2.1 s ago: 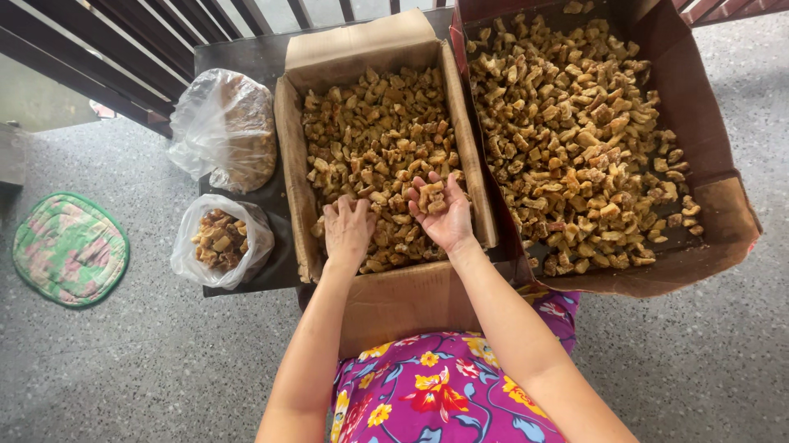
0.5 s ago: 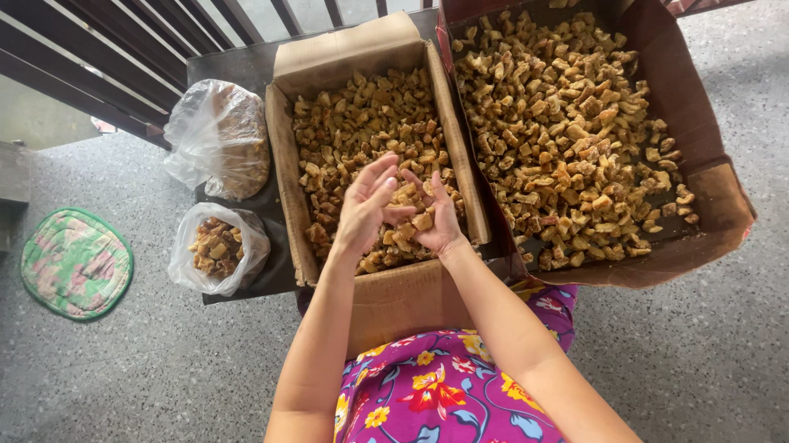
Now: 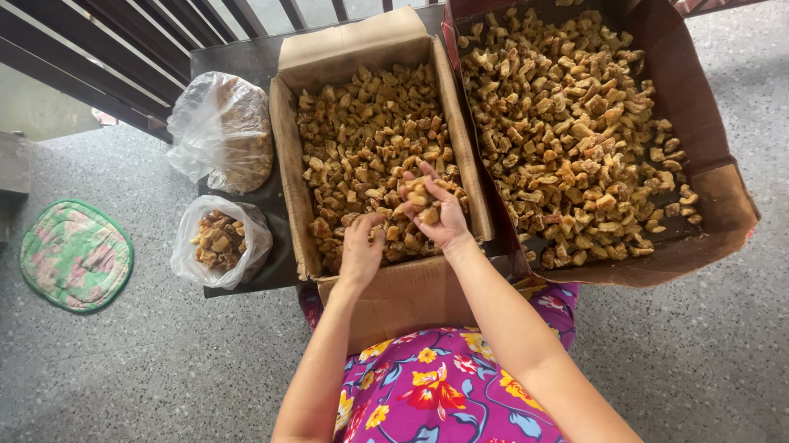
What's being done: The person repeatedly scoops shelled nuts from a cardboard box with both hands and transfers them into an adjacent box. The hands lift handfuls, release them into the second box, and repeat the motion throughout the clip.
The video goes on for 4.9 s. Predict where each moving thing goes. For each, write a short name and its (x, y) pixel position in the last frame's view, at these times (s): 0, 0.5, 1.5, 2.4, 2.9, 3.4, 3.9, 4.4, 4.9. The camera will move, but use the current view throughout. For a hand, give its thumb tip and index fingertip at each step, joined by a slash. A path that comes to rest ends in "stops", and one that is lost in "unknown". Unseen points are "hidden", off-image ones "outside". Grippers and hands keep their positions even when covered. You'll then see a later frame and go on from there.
handful of golden-brown nuts: (420, 202) (595, 185) hidden hidden hidden hidden hidden hidden hidden
handful of golden-brown nuts: hidden hidden hidden (413, 197) (410, 203) (398, 211) (390, 214) (409, 214) (404, 205)
left hand: (382, 231)/(382, 216) (416, 254)/(393, 201) (409, 243)/(397, 207) (337, 206)/(356, 201) (377, 209)/(376, 201) (373, 200)/(379, 183) (380, 205)/(377, 188) (365, 199)/(369, 182) (389, 172)/(398, 165)
right hand: (430, 178)/(421, 164) (612, 163)/(614, 161) (444, 224)/(430, 190) (437, 171)/(409, 172) (435, 170)/(402, 172) (425, 174)/(391, 182) (387, 205)/(383, 193) (434, 171)/(391, 180) (439, 169)/(389, 177)

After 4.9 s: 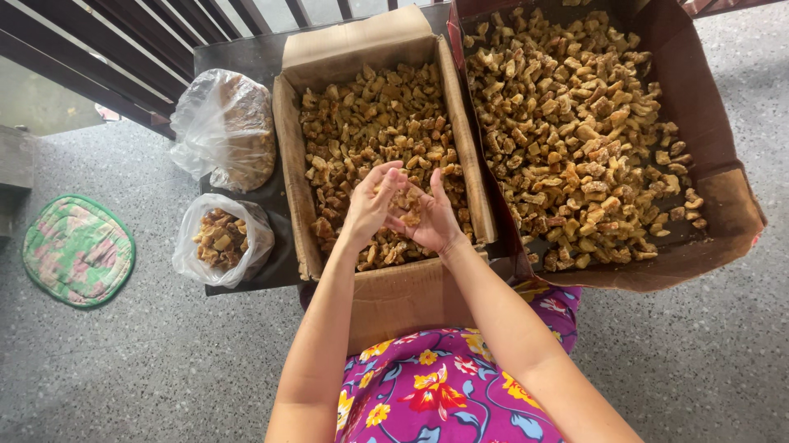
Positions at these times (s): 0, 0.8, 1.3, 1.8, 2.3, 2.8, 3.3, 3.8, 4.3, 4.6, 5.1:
handful of golden-brown nuts: (406, 206) (405, 208) (408, 197) (411, 201) (417, 201) (407, 211) (412, 204) (499, 173) hidden hidden hidden
left hand: (391, 173)/(400, 165) (384, 164)/(409, 164) (390, 168)/(409, 160) (383, 187)/(388, 172) (328, 227)/(324, 217) (393, 217)/(394, 184) (382, 207)/(380, 171) (366, 232)/(354, 214) (383, 224)/(364, 199) (438, 235)/(434, 191) (388, 226)/(388, 211)
right hand: (441, 170)/(391, 177) (441, 170)/(392, 173) (444, 172)/(399, 178) (449, 169)/(404, 170) (442, 170)/(409, 172) (427, 177)/(395, 183) (427, 180)/(407, 176) (511, 152)/(502, 145) (516, 137)/(534, 115) (444, 199)/(449, 181) (442, 195)/(441, 187)

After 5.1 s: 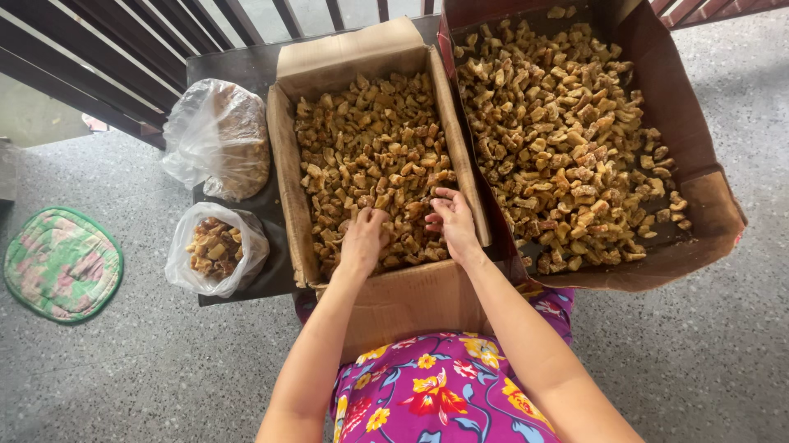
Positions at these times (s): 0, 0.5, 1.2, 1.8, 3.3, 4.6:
handful of golden-brown nuts: hidden (395, 212) (405, 222) (394, 221) (400, 213) (410, 207)
left hand: (383, 230)/(383, 215) (380, 185)/(380, 177) (402, 219)/(406, 203) (386, 204)/(377, 200) (370, 182)/(372, 169) (406, 208)/(405, 195)
right hand: (436, 200)/(435, 191) (426, 181)/(391, 182) (415, 188)/(384, 197) (397, 199)/(387, 204) (432, 180)/(392, 182) (435, 178)/(404, 177)

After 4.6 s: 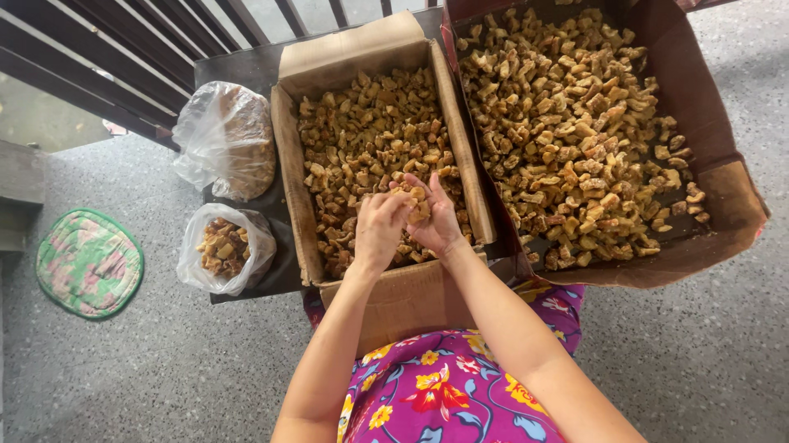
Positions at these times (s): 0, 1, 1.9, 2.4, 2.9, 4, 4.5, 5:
handful of golden-brown nuts: (414, 204) (418, 204) (547, 126) hidden hidden hidden hidden hidden
left hand: (409, 205)/(408, 192) (413, 199)/(414, 182) (391, 248)/(360, 214) (392, 232)/(368, 207) (400, 209)/(382, 171) (344, 199)/(355, 200) (411, 221)/(405, 203) (389, 205)/(393, 204)
right hand: (439, 174)/(408, 175) (443, 175)/(409, 178) (575, 98)/(552, 103) (474, 130)/(473, 122) (402, 184)/(408, 153) (447, 172)/(408, 175) (433, 186)/(403, 169) (438, 177)/(407, 172)

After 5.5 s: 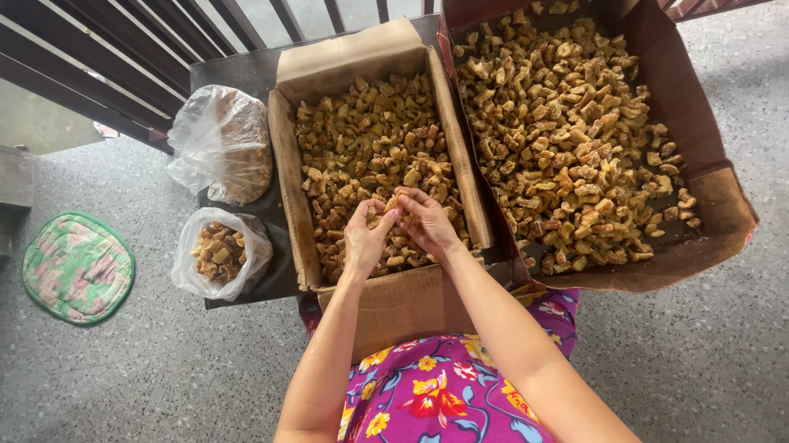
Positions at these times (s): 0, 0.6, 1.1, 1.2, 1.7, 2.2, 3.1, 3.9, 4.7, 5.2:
handful of golden-brown nuts: (399, 212) (417, 209) (408, 214) (408, 207) (413, 206) (415, 203) (475, 182) hidden hidden hidden
left hand: (393, 211)/(385, 209) (401, 170)/(418, 166) (388, 188)/(395, 169) (388, 184)/(396, 169) (372, 171)/(387, 158) (395, 165)/(406, 155) (346, 214)/(343, 208) (343, 166)/(314, 139) (340, 210)/(340, 197) (390, 198)/(402, 192)
right hand: (405, 194)/(397, 189) (441, 176)/(403, 185) (435, 173)/(397, 182) (437, 175)/(400, 178) (430, 174)/(399, 176) (431, 177)/(401, 174) (504, 162)/(478, 157) (445, 177)/(446, 163) (415, 198)/(401, 197) (428, 188)/(399, 183)

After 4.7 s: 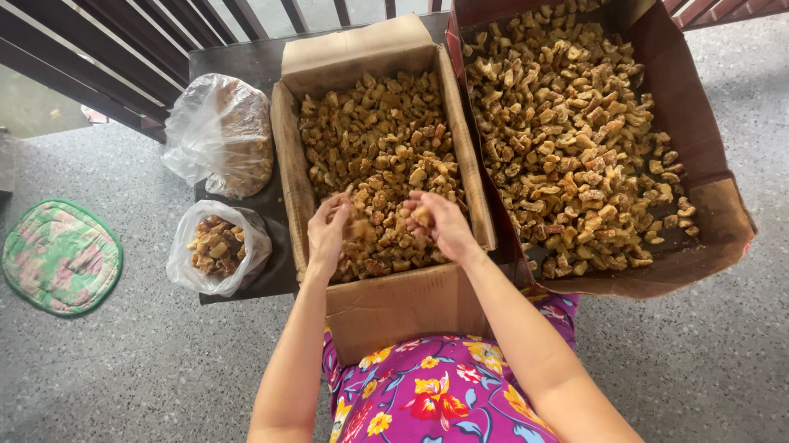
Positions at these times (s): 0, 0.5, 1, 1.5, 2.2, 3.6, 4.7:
handful of golden-brown nuts: (418, 219) (418, 207) (413, 210) (404, 211) (409, 209) (428, 198) (417, 211)
left hand: (348, 207)/(348, 194) (400, 196)/(412, 190) (379, 183)/(399, 180) (395, 202)/(384, 181) (357, 189)/(377, 193) (367, 221)/(374, 195) (382, 181)/(381, 163)
right hand: (424, 198)/(409, 195) (437, 187)/(408, 181) (428, 187)/(409, 186) (418, 191)/(405, 194) (423, 193)/(407, 187) (460, 178)/(428, 169) (428, 189)/(406, 190)

